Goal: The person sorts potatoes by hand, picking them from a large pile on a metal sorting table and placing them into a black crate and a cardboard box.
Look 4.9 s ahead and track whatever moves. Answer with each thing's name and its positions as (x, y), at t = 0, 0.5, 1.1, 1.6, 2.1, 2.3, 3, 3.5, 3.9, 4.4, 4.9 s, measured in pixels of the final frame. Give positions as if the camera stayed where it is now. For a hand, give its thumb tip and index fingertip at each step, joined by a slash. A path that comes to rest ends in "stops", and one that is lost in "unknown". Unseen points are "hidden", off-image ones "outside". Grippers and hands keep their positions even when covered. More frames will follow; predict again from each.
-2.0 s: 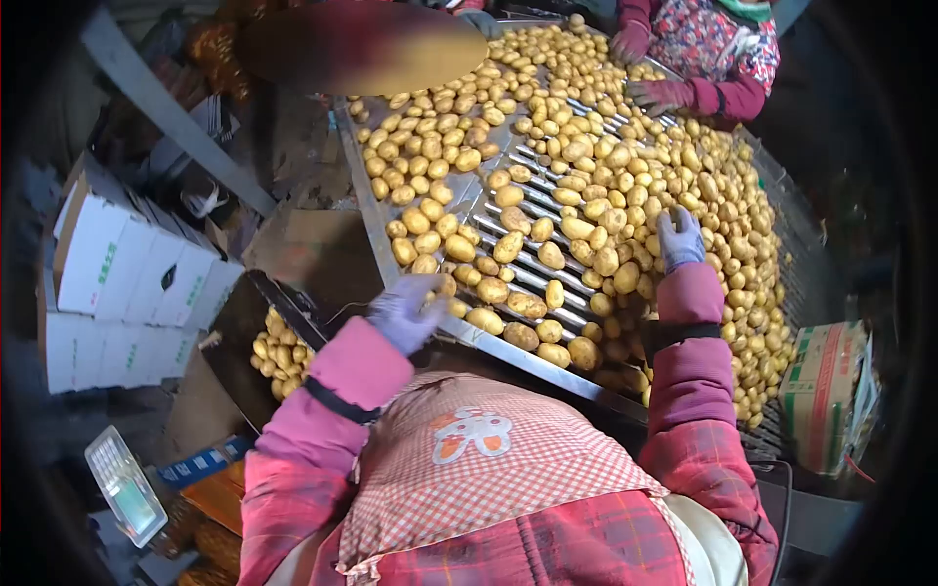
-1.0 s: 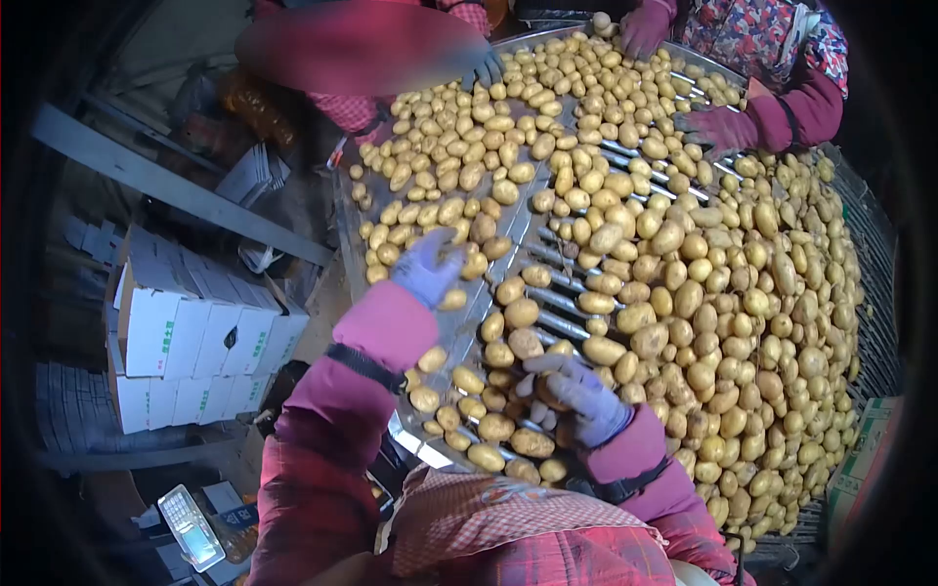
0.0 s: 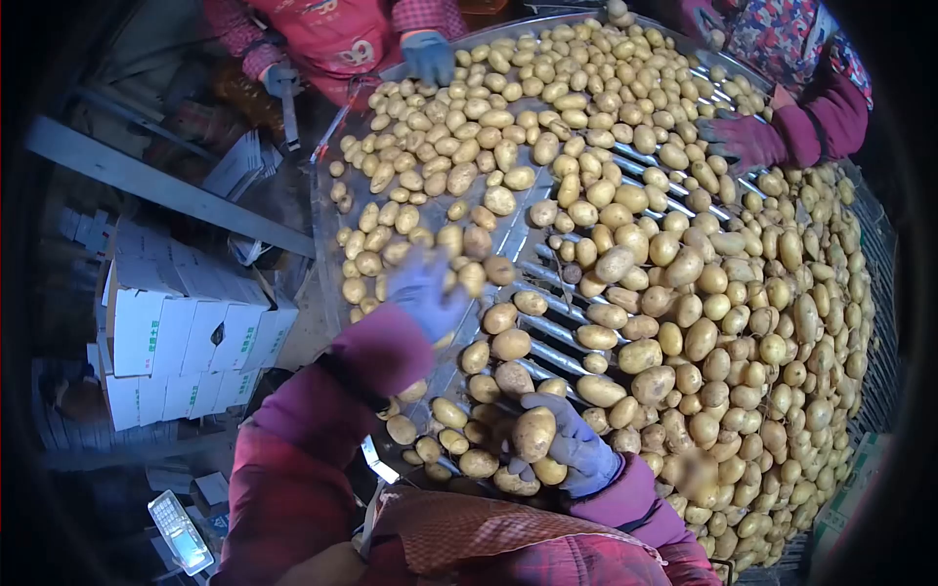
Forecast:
handful of yellow potatoes: (536, 445) (541, 444) (552, 454) (542, 438) (532, 440) (520, 445) (511, 452) (555, 451) (558, 458) (487, 524) hidden
oval yellow potato: hidden hidden hidden hidden (355, 274) (343, 280) (305, 317) (324, 553) (297, 566) (275, 513) (296, 499)
small round potato: hidden hidden hidden hidden hidden hidden (309, 359) (342, 563) hidden hidden hidden
left hand: (468, 291)/(452, 250) (407, 224)/(407, 200) (543, 397)/(562, 351) (487, 234)/(479, 216) (373, 345)/(386, 337) (350, 286)/(347, 267) (300, 324)/(308, 308) (326, 550)/(325, 544) (280, 561)/(287, 555) (249, 514)/(262, 498) (276, 514)/(299, 498)
right hand: (553, 445)/(521, 401) (572, 444)/(529, 392) (565, 412)/(522, 402) (555, 436)/(518, 409) (542, 438)/(510, 405) (529, 443)/(497, 411) (516, 448)/(487, 416) (537, 411)/(520, 382) (544, 425)/(527, 395) (451, 508)/(459, 458) (324, 498)/(332, 464)

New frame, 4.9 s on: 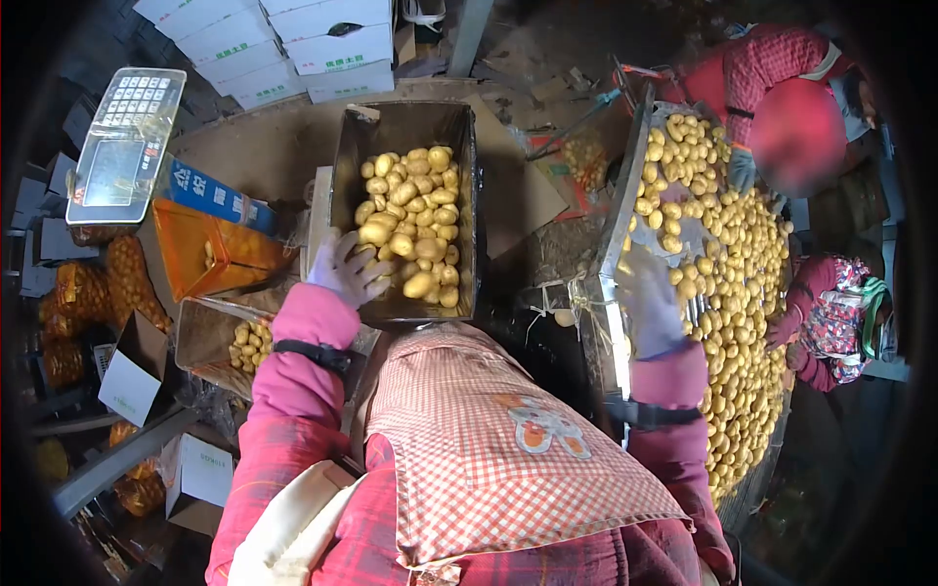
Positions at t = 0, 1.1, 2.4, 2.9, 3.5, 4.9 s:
large pale oval potato: hidden hidden hidden (633, 272) (664, 285) (665, 290)
left hand: (330, 229)/(359, 236) (635, 343)/(646, 320) (635, 300)/(649, 276) (640, 329)/(654, 316) (677, 262)/(671, 273) (682, 251)/(679, 282)
right hand: (641, 274)/(634, 254) (709, 390)/(732, 387) (652, 299)/(684, 267) (685, 260)/(695, 242) (713, 220)/(711, 215) (728, 309)/(728, 300)

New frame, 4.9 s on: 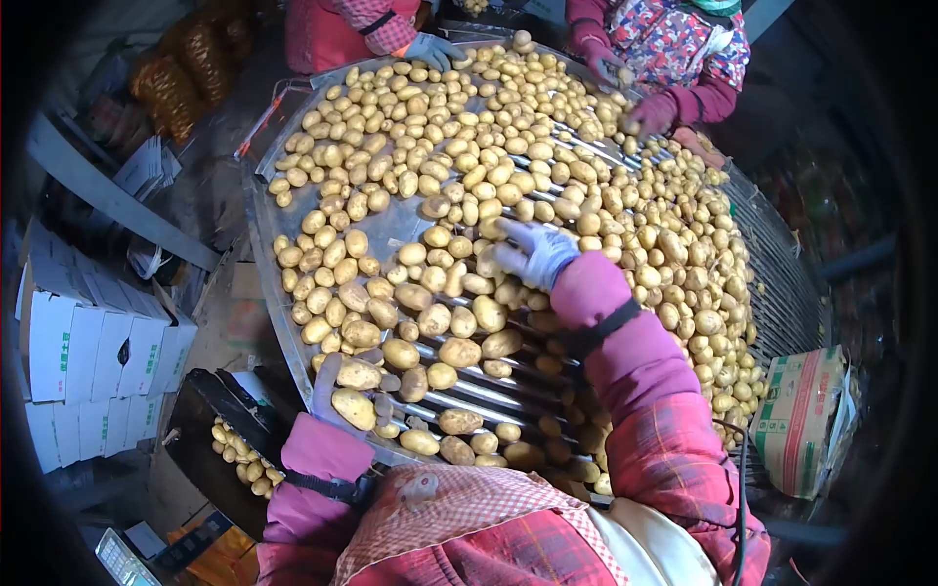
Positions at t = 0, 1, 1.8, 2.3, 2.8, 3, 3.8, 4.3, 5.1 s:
large pale oval potato: (353, 409) (357, 407) (357, 405) (356, 446) (338, 519) (323, 549) hidden hidden hidden
tan oval potato: (356, 374) (361, 373) (360, 373) (350, 412) (326, 490) (316, 527) hidden hidden hidden
oblong yellow potato: hidden hidden (555, 345) (489, 380) (356, 471) (358, 492) (353, 522) (317, 568) hidden
left hand: (327, 353)/(377, 356) (333, 354)/(377, 353) (336, 353)/(381, 352) (313, 397)/(370, 387) (280, 493)/(323, 463) (272, 530)/(295, 503) outside (302, 572)/(302, 564) (281, 484)/(288, 458)
right hand: (497, 258)/(499, 234) (535, 309)/(535, 272) (573, 373)/(577, 346) (498, 391)/(485, 346) (363, 480)/(341, 457) (363, 495)/(343, 484) (357, 531)/(338, 510) (373, 493)/(355, 470) (497, 405)/(490, 356)

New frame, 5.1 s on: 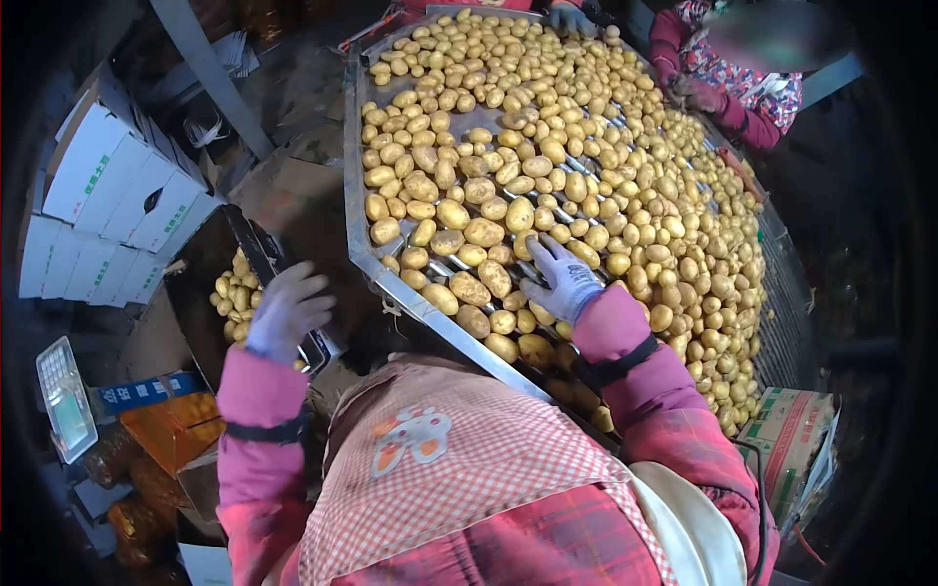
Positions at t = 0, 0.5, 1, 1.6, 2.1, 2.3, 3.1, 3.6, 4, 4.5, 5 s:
handful of blemished potatoes: hidden hidden (436, 226) (439, 235) (431, 230) (417, 233) (409, 227) (409, 217) (408, 225) (411, 226) (415, 230)
left hand: (290, 286)/(306, 271) (434, 254)/(433, 214) (431, 222)/(429, 217) (427, 212)/(447, 216) (424, 200)/(449, 210) (406, 201)/(434, 210) (388, 186)/(427, 191) (385, 172)/(433, 182) (386, 186)/(435, 197) (385, 182)/(432, 188) (392, 183)/(440, 194)
right hand: (525, 285)/(532, 238) (586, 245)/(586, 231) (517, 221)/(521, 198) (503, 183)/(508, 162) (473, 165)/(485, 154) (463, 169)/(473, 151) (491, 126)/(499, 118) (579, 121)/(594, 121) (490, 208)/(492, 171) (486, 275)/(469, 221) (513, 142)/(514, 138)

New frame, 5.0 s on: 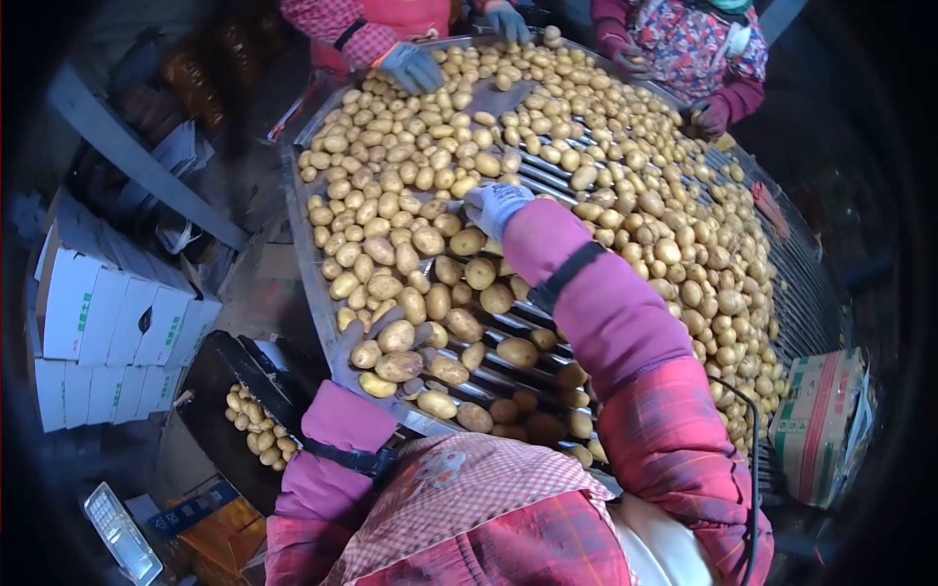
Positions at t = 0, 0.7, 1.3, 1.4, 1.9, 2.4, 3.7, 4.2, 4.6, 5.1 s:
handful of blemished potatoes: (388, 359) (385, 356) (349, 446) (337, 464) (279, 585) hidden hidden hidden hidden hidden
left hand: (350, 317)/(404, 309) (350, 318)/(398, 309) (311, 407)/(350, 401) (299, 432)/(334, 428) (259, 585)/(261, 576) (320, 374)/(306, 353) (412, 382)/(397, 344) unknown
right hand: (471, 212)/(472, 203) (464, 209)/(473, 204) (332, 411)/(325, 398) (320, 436)/(309, 420) (476, 320)/(470, 305) (455, 376)/(421, 346) unknown

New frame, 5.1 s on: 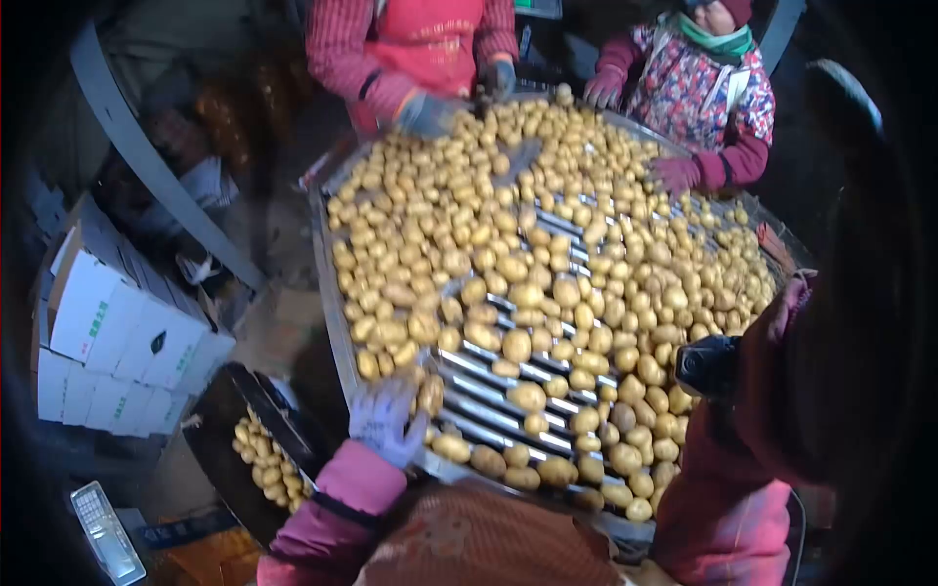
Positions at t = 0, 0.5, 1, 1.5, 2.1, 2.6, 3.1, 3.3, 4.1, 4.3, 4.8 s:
brownish oval potato: (429, 396) (429, 396) (426, 425) (400, 434) (343, 435) (273, 513) hidden hidden hidden hidden hidden
round yellow potato: hidden hidden (509, 269) (414, 402) (336, 398) (260, 483) hidden hidden hidden hidden hidden
spotted tan potato: hidden hidden hidden (476, 316) (369, 404) (283, 462) hidden hidden hidden hidden hidden
yellow potato: hidden hidden hidden hidden hidden hidden (550, 297) (641, 331) (429, 379) (412, 395) (387, 444)
long brownish potato: hidden hidden hidden hidden hidden (428, 399) (428, 399) (430, 398) (404, 372) (377, 394) (362, 459)
smooth yellow potato: hidden hidden hidden hidden hidden hidden hidden hidden (477, 314) (462, 335) (356, 425)
left hand: (422, 412)/(414, 382) (389, 396)/(405, 381) (410, 391)/(440, 402) (386, 386)/(425, 379) (306, 388)/(351, 371) (238, 475)/(263, 456) (340, 423)/(338, 401) (432, 416)/(414, 374) (400, 374)/(427, 351) (355, 362)/(412, 355) (326, 418)/(380, 403)
right hand: (757, 225)/(768, 173) (520, 415)/(519, 384) (505, 308)/(517, 287) (478, 350)/(474, 318) (412, 336)/(419, 306) (384, 346)/(378, 316) (560, 284)/(540, 272) (651, 298)/(628, 301) (484, 360)/(477, 323) (460, 345)/(458, 320) (370, 437)/(353, 402)

